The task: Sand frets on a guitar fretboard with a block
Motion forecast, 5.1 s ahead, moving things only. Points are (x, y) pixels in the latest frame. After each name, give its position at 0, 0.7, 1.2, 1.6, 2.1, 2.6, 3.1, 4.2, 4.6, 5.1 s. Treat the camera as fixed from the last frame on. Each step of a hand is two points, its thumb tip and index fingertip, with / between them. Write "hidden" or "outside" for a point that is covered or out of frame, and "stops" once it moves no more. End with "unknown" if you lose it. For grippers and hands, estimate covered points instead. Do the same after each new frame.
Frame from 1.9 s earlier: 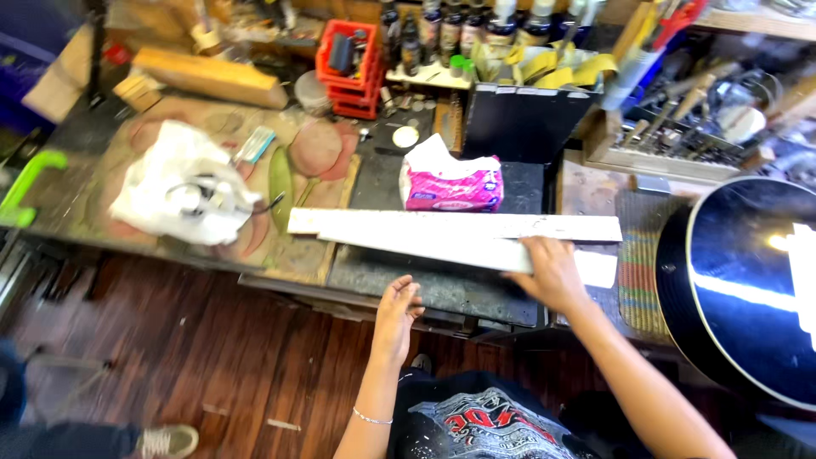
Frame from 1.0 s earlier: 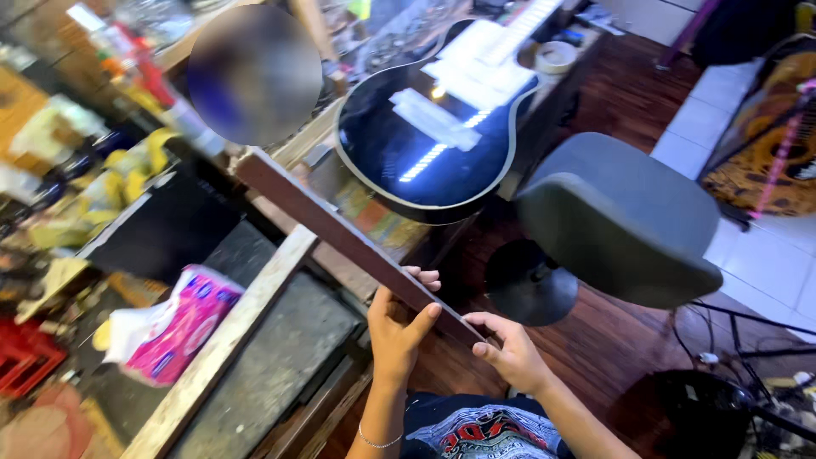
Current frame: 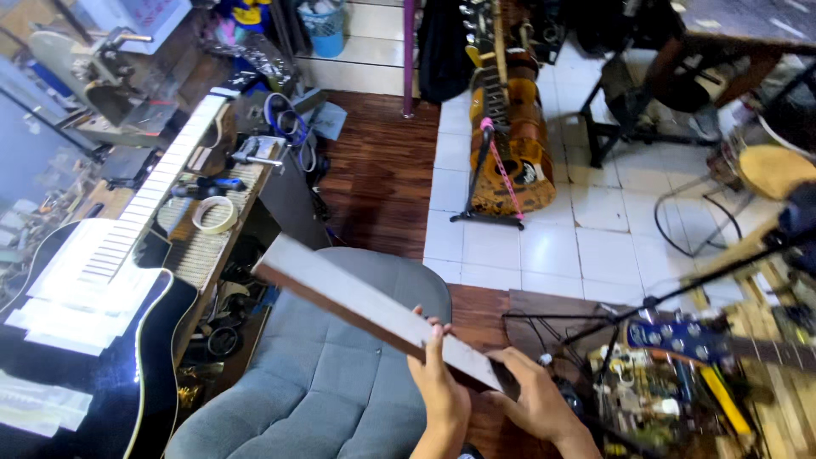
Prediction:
long metal sanding beam with reddish sandpaper: (395, 325) (386, 272) (437, 154) (375, 90) (307, 64) (306, 33) (308, 46) (266, 75) (268, 91) (270, 85)
left hand: (434, 328)/(417, 311) (410, 273)/(388, 265) (450, 153)/(430, 158) (394, 77)/(380, 88) (311, 43)/(291, 59) (283, 24)/(274, 55) (283, 47)/(284, 89) (272, 116)/(270, 140) (247, 146)/(255, 177) (234, 125)/(228, 139)
right hand: (485, 387)/(479, 356) (465, 263)/(455, 274) (497, 138)/(487, 167) (432, 80)/(427, 99) (362, 52)/(359, 61) (336, 22)/(297, 29) (315, 14)/(298, 55) (283, 72)/(252, 73) (285, 89)/(258, 95) (286, 81)/(261, 89)

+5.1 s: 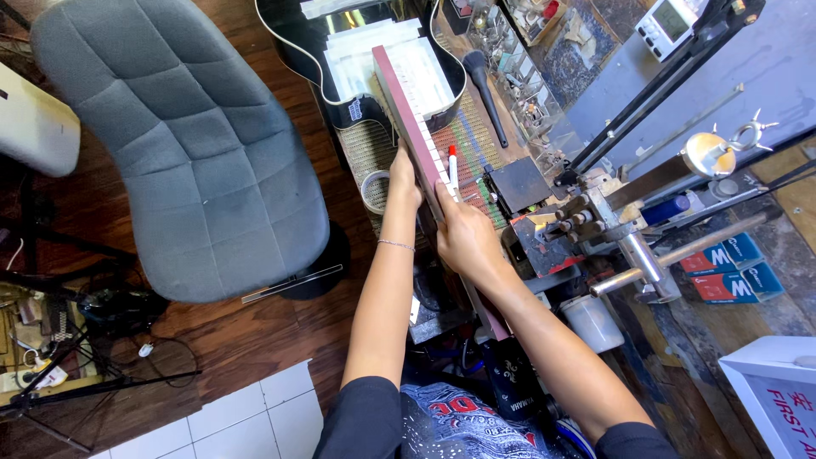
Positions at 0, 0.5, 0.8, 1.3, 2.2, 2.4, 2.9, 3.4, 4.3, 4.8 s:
long metal sanding beam with reddish sandpaper: (442, 199) (440, 198) (441, 199) (442, 200) (441, 201) (440, 201) (437, 199) (436, 187) stops
right hand: (443, 225)/(440, 184) (441, 225)/(437, 183) (439, 222)/(434, 181) (433, 206)/(429, 166) (427, 191)/(420, 147) stops

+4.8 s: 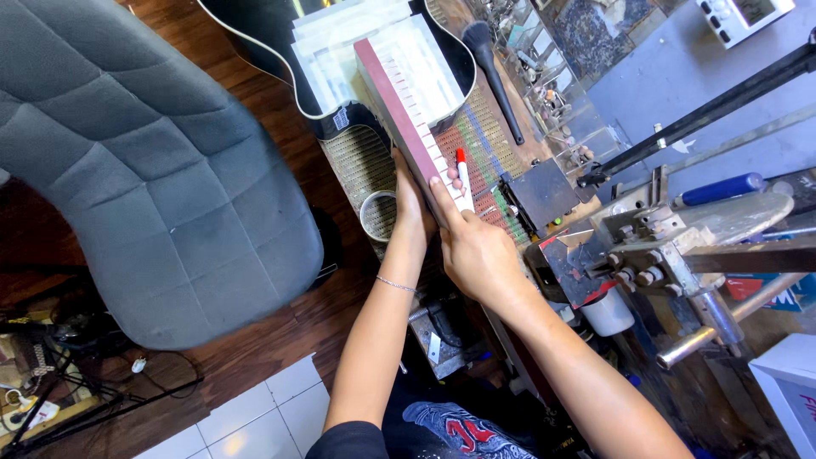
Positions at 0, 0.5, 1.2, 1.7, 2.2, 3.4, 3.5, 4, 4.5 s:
long metal sanding beam with reddish sandpaper: (454, 224) (452, 215) (452, 217) (448, 211) (451, 205) (469, 215) (462, 195) (471, 201) (482, 210)
left hand: (408, 145)/(440, 146) (408, 140)/(444, 142) (409, 138)/(447, 141) (412, 140)/(448, 142) (409, 141)/(448, 143) (401, 142)/(435, 144) (401, 137)/(433, 138) (399, 130)/(421, 131) (397, 135)/(418, 141)
right hand: (446, 234)/(437, 183) (446, 232)/(436, 179) (446, 230)/(434, 177) (443, 227)/(432, 174) (445, 222)/(433, 168) (463, 232)/(453, 175) (457, 214)/(447, 159) (462, 219)/(456, 161) (474, 227)/(467, 170)

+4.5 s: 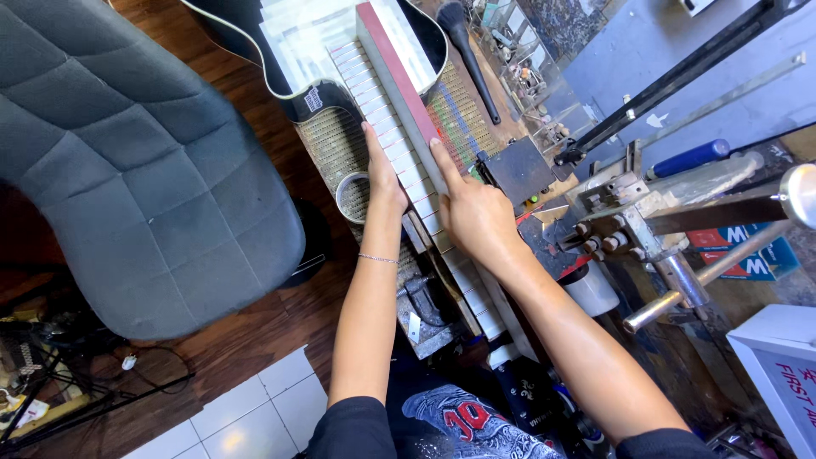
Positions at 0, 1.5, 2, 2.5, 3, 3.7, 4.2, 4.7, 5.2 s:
long metal sanding beam with reddish sandpaper: (454, 185) (431, 167) (434, 188) (429, 202) (425, 198) (410, 182) (422, 190) (436, 194) (443, 190)
left hand: (365, 110)/(391, 119) (367, 106)/(397, 113) (369, 105)/(386, 111) (367, 115)/(406, 127) (372, 113)/(406, 121) (380, 113)/(412, 121) (372, 118)/(405, 126) (372, 116)/(399, 118) (367, 112)/(401, 115)
right hand: (447, 202)/(438, 145) (426, 185)/(415, 127) (429, 206)/(417, 149) (424, 220)/(411, 160) (420, 213)/(406, 156) (407, 191)/(390, 140) (416, 202)/(403, 147) (430, 212)/(419, 154) (435, 205)/(425, 146)

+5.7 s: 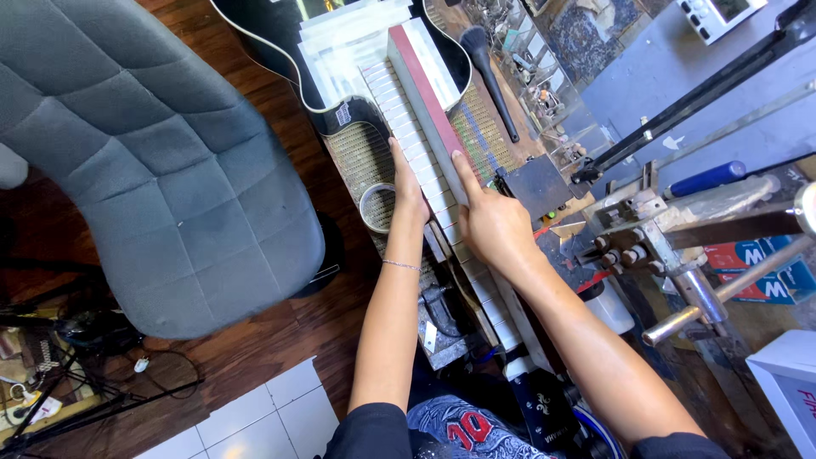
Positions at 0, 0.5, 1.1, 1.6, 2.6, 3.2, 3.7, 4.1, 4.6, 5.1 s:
long metal sanding beam with reddish sandpaper: (473, 196) (472, 191) (459, 181) (449, 185) (439, 210) (443, 217) (447, 208) (456, 203) (465, 201) (469, 192)
left hand: (390, 130)/(414, 137) (389, 145)/(408, 152) (399, 131)/(429, 133) (387, 133)/(437, 151) (403, 132)/(430, 139) (400, 126)/(426, 132) (403, 133)/(428, 138) (393, 133)/(424, 134) (393, 128)/(423, 131) (391, 127)/(417, 132)
right hand: (465, 211)/(460, 156) (464, 206)/(458, 151) (449, 201)/(442, 145) (438, 197)/(430, 146) (434, 218)/(422, 171) (441, 224)/(423, 176) (441, 219)/(430, 170) (449, 222)/(440, 164) (455, 216)/(449, 160) (459, 211)/(454, 153)

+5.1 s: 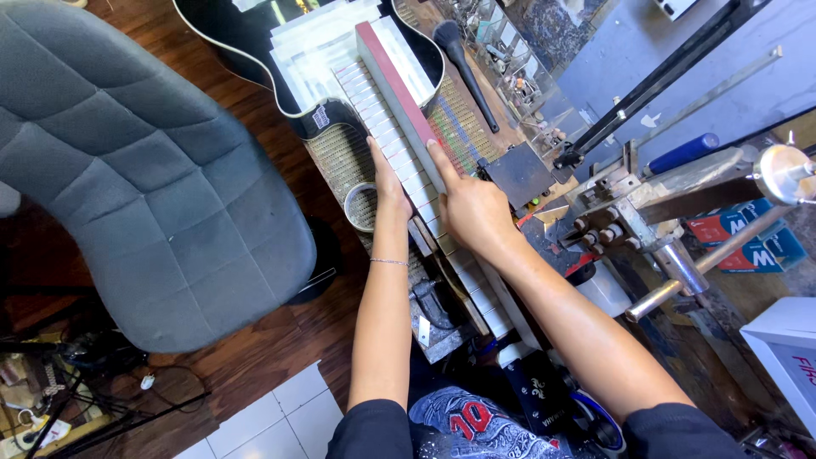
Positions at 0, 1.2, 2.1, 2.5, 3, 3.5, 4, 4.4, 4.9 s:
long metal sanding beam with reddish sandpaper: (453, 182) (435, 180) (412, 177) (417, 189) (416, 180) (429, 170) (434, 163) (447, 176) (469, 160)
left hand: (370, 124)/(398, 127) (374, 125)/(403, 126) (386, 123)/(411, 132) (390, 136)/(413, 137) (381, 130)/(402, 125) (372, 122)/(402, 124) (372, 123)/(404, 121) (367, 122)/(398, 126) (364, 132)/(402, 134)
right hand: (444, 202)/(434, 145) (430, 197)/(416, 143) (409, 191)/(394, 141) (415, 200)/(396, 152) (415, 188)/(396, 142) (428, 184)/(412, 131) (429, 180)/(417, 125) (440, 195)/(429, 139) (456, 175)/(454, 114)

